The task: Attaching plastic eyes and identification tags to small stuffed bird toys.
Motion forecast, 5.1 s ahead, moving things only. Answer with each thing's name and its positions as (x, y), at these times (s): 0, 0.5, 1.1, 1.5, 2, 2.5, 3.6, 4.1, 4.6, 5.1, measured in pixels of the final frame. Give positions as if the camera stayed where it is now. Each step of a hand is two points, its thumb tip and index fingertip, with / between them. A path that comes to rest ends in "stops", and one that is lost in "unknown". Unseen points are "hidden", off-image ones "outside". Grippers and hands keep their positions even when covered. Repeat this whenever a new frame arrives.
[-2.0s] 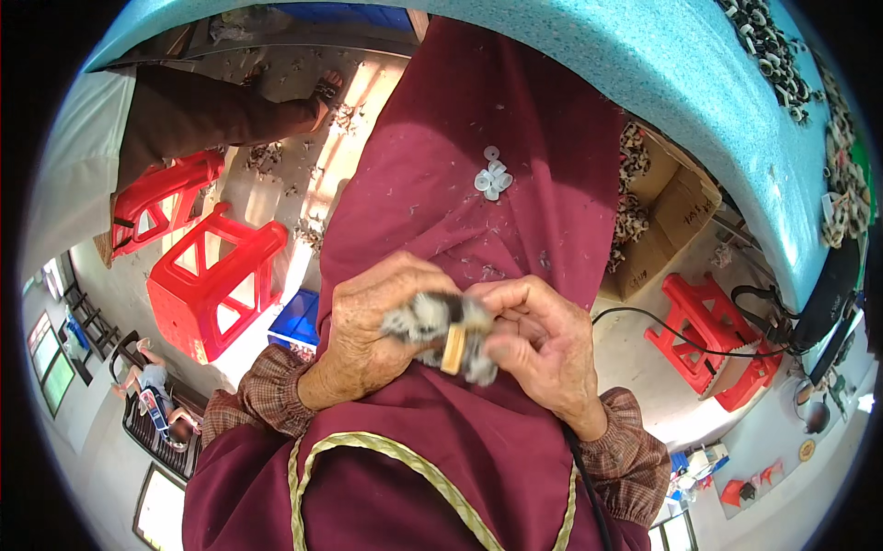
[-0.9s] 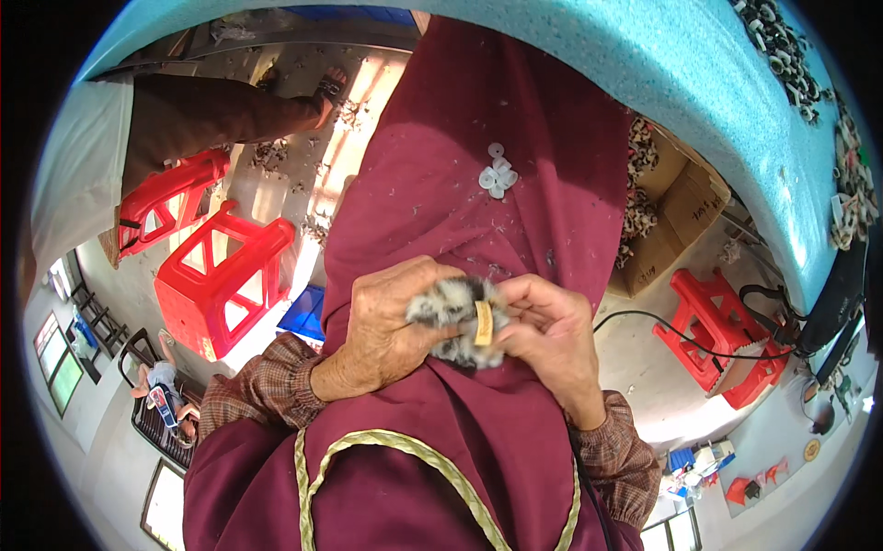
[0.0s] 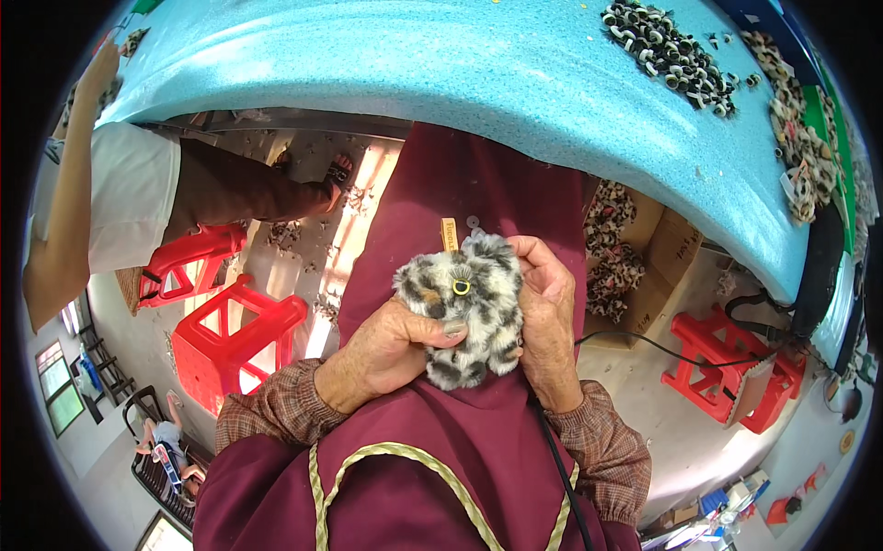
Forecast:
spotted plush bird toy with tan loop: (462, 310) (458, 315) (462, 316) (440, 285) (448, 274) (449, 269) (457, 265) (451, 265) (461, 319) (410, 380)
black plastic toy eye: (731, 80) (731, 80) (731, 80) (731, 80) (735, 85) hidden (491, 277) (477, 278) hidden hidden
left hand: (456, 327)/(477, 285) (461, 299)/(480, 287) (459, 310)/(480, 288) (438, 280)/(454, 264) (444, 265)/(455, 256) (445, 260)/(458, 236) (468, 275)/(474, 245) (489, 294)/(462, 257) (476, 347)/(476, 311) (443, 388)/(434, 342)
right hand: (497, 262)/(496, 248) (495, 263)/(488, 251) (509, 273)/(512, 252) (752, 131)/(750, 125) (733, 93)/(722, 77) (760, 104)/(757, 95) (502, 279)/(499, 262) (491, 276)/(485, 270) (487, 296)/(475, 284) (458, 363)/(462, 366)

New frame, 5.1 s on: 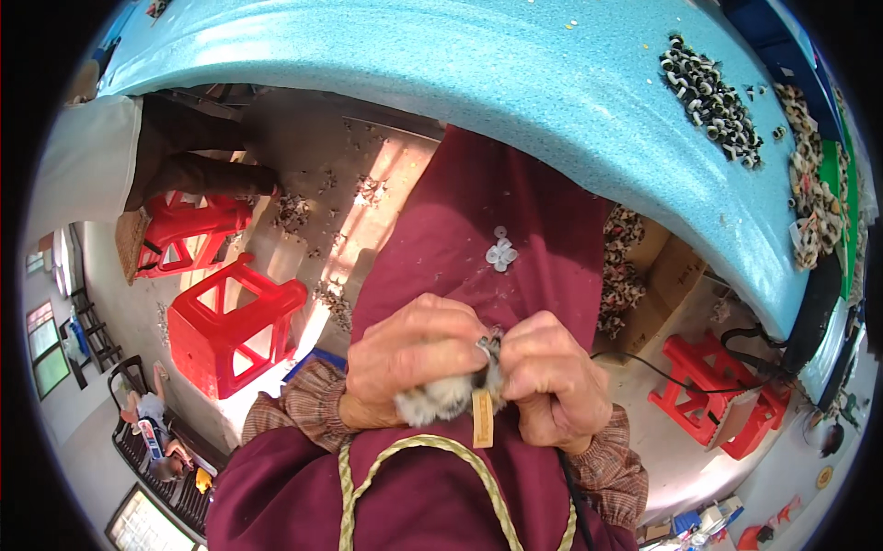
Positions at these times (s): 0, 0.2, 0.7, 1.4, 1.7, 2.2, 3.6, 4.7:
spotted plush bird toy with tan loop: (453, 386) (434, 389) (450, 347) (433, 348) (433, 346) (427, 355) (439, 333) (453, 331)
left hand: (478, 394)/(484, 352) (465, 391)/(449, 359) (451, 332)/(465, 317) (442, 335)/(444, 320) (445, 332)/(444, 317) (446, 345)/(441, 335) (446, 317)/(453, 283) (450, 324)/(466, 303)
right hand: (499, 372)/(509, 376) (485, 396)/(484, 402) (482, 348)/(485, 341) (503, 227)/(509, 213) (496, 229)/(504, 214) (465, 318)/(468, 295) (467, 321)/(476, 287) (488, 296)/(491, 293)

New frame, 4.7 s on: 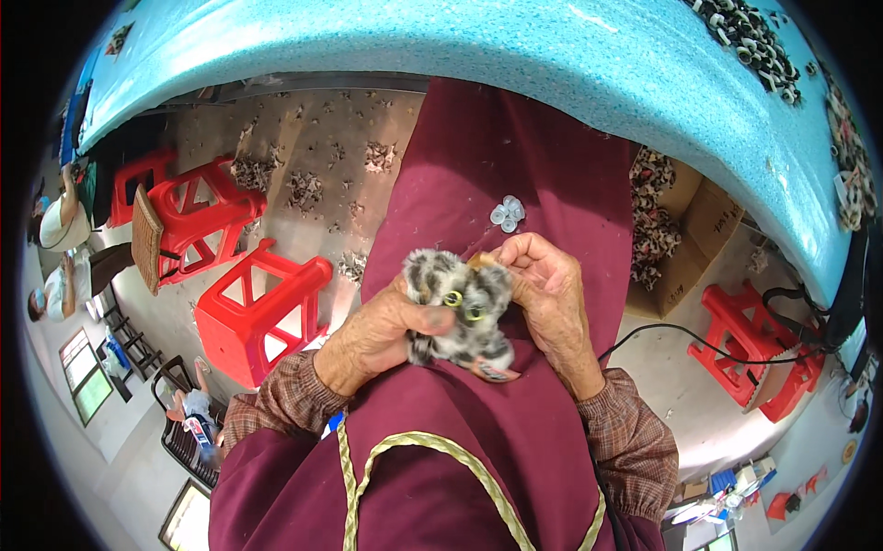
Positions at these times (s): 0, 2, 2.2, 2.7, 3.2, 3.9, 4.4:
spotted plush bird toy with tan loop: (458, 310) (489, 333) (490, 334) (492, 338) (493, 342) (484, 301) (473, 284)
black plastic toy eye: (475, 314) (531, 325) (532, 326) (532, 329) (532, 330) (513, 293) (501, 271)
left hand: (449, 305)/(470, 277) (469, 286)/(499, 301) unknown
right hand: (496, 266)/(500, 261) (512, 279)/(506, 272) (514, 283)/(508, 276) (515, 284)/(508, 280) (510, 287)/(504, 281) (836, 157)/(832, 150) (789, 73)/(794, 67)

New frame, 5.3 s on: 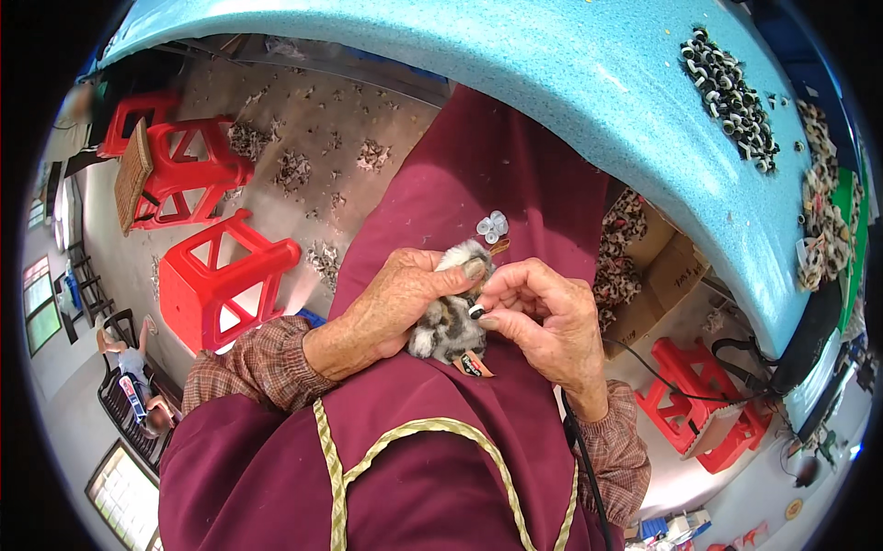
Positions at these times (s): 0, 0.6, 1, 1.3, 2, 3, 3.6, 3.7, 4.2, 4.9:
spotted plush bird toy with tan loop: (453, 310) (461, 313) (468, 321) (472, 341) (400, 354) (427, 367) (418, 365) (418, 365) (422, 354) (430, 360)
translucent plastic washer: hidden hidden hidden hidden hidden (421, 317) (418, 338) (416, 337) hidden hidden
left hand: (471, 261)/(479, 280) (480, 305)/(480, 292) (464, 345)/(464, 307) (453, 350)/(472, 322) (397, 334)/(398, 323) (404, 374)/(423, 363) (402, 361)/(415, 346) (400, 357)/(413, 347) (411, 343)/(423, 308) (425, 352)/(434, 326)
right hand: (485, 314)/(490, 288) (490, 314)/(499, 299) (494, 336)/(494, 328) (484, 343)/(476, 302) (427, 392)/(423, 374) (425, 322)/(421, 307) (428, 340)/(419, 326) (426, 339)/(418, 324) (431, 333)/(430, 326) (433, 364)/(440, 348)

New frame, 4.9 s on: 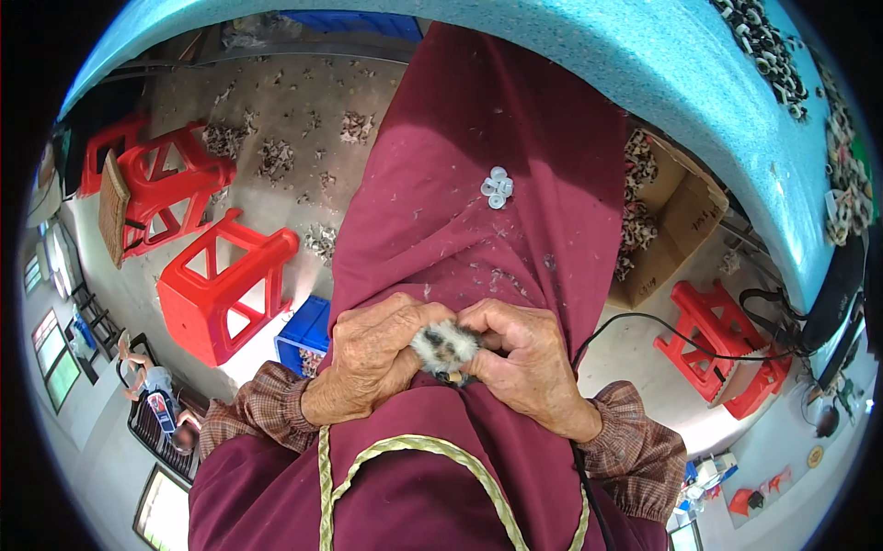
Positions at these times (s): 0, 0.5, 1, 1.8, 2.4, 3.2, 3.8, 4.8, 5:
spotted plush bird toy with tan loop: (447, 350) (452, 328) (479, 346) hidden hidden hidden hidden hidden hidden
spotted plush bird toy with pink patch: hidden hidden (852, 193) (852, 193) (852, 193) (852, 193) (849, 183) (676, 234) (629, 265)
left hand: (440, 341)/(445, 313) (443, 321)/(449, 295) (493, 290)/(532, 231) (512, 282)/(524, 256) (455, 144)/(454, 116) (443, 147)/(436, 118) (418, 128)/(407, 115) (713, 234)/(703, 203) (647, 217)/(650, 223)
right hand: (451, 352)/(456, 334) (462, 335)/(463, 323) (489, 337)/(490, 322) unknown

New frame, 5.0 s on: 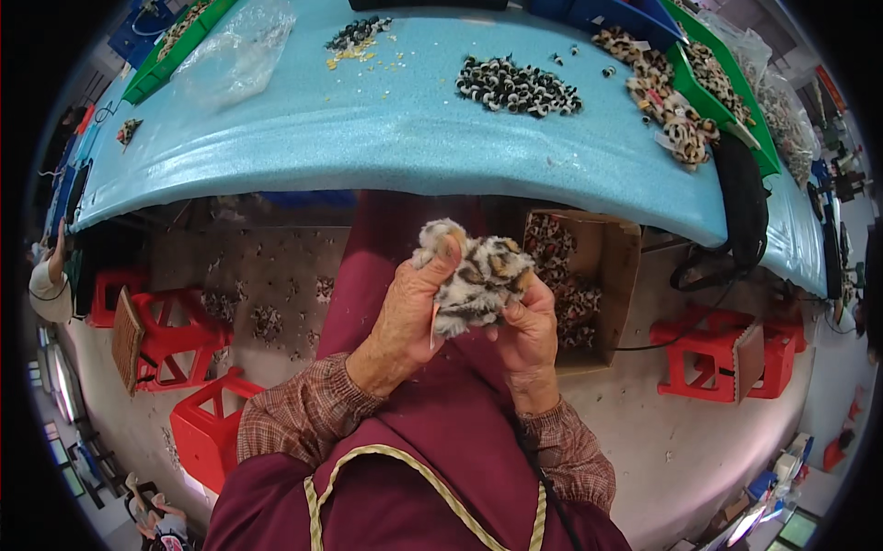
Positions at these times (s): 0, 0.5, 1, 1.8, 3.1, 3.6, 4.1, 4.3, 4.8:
spotted plush bird toy with pink patch: (472, 275) (465, 267) (430, 284) (435, 291) (432, 320) (438, 321) (434, 304) (434, 307) (440, 312)
left hand: (445, 236)/(469, 245) (459, 250)/(438, 232) (432, 275)/(437, 267) (430, 290)/(416, 276) (424, 298)/(420, 309) (427, 299)/(423, 308) (414, 292)/(413, 299) (432, 303)/(405, 255) (447, 319)/(419, 274)
right hand: (507, 296)/(497, 262) (495, 267)/(488, 245) (495, 272)/(486, 264) (444, 285)/(443, 273) (430, 323)/(446, 310) (434, 326)/(441, 306) (451, 315)/(455, 289) (458, 314)/(456, 295) (461, 303)/(458, 303)

